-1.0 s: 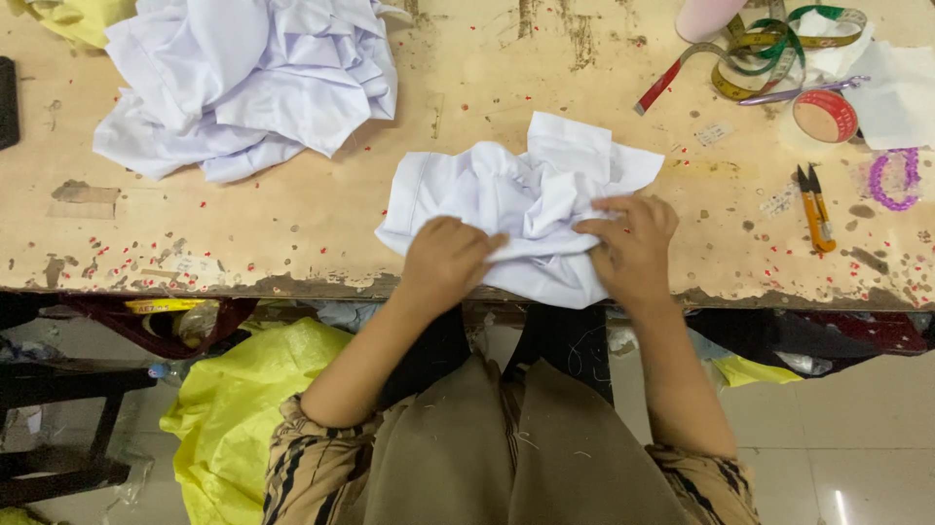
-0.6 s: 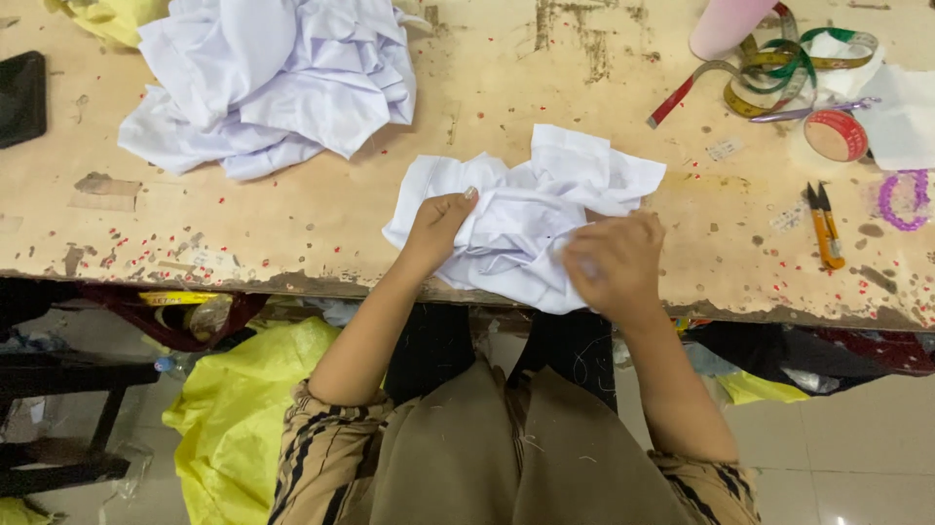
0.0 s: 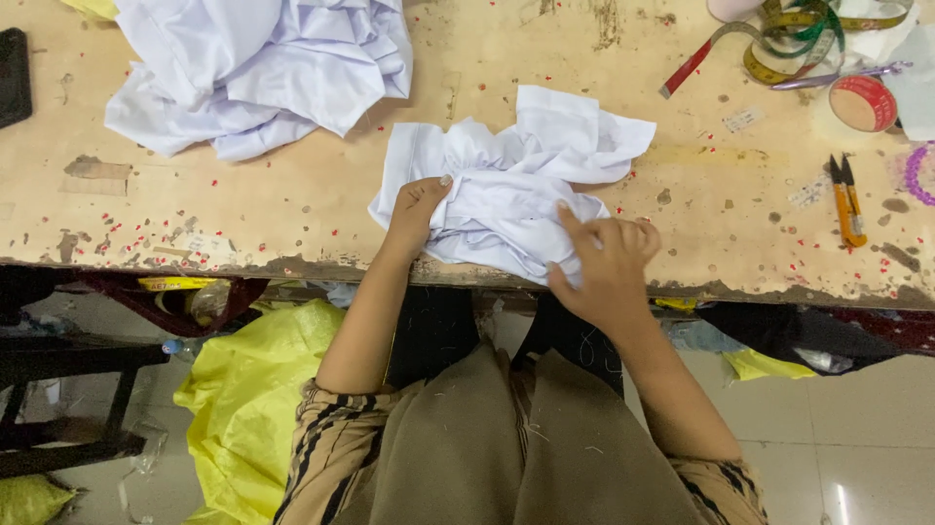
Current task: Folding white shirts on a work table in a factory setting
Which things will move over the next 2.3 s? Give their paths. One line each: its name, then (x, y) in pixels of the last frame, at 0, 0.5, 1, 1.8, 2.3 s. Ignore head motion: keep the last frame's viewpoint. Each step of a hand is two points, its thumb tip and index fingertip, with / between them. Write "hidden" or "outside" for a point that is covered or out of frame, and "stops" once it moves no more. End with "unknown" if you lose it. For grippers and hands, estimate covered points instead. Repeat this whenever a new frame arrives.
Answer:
crumpled white shirt: (510, 184) (510, 185) (510, 187) (506, 186) (485, 190)
left hand: (448, 179)/(448, 204) (451, 189)/(450, 212) (453, 193)/(448, 218) (449, 195)/(446, 216) (390, 171)/(368, 138)
right hand: (554, 260)/(561, 216) (551, 264)/(532, 251) (549, 266)/(533, 256) (542, 266)/(541, 254) (480, 267)/(484, 186)

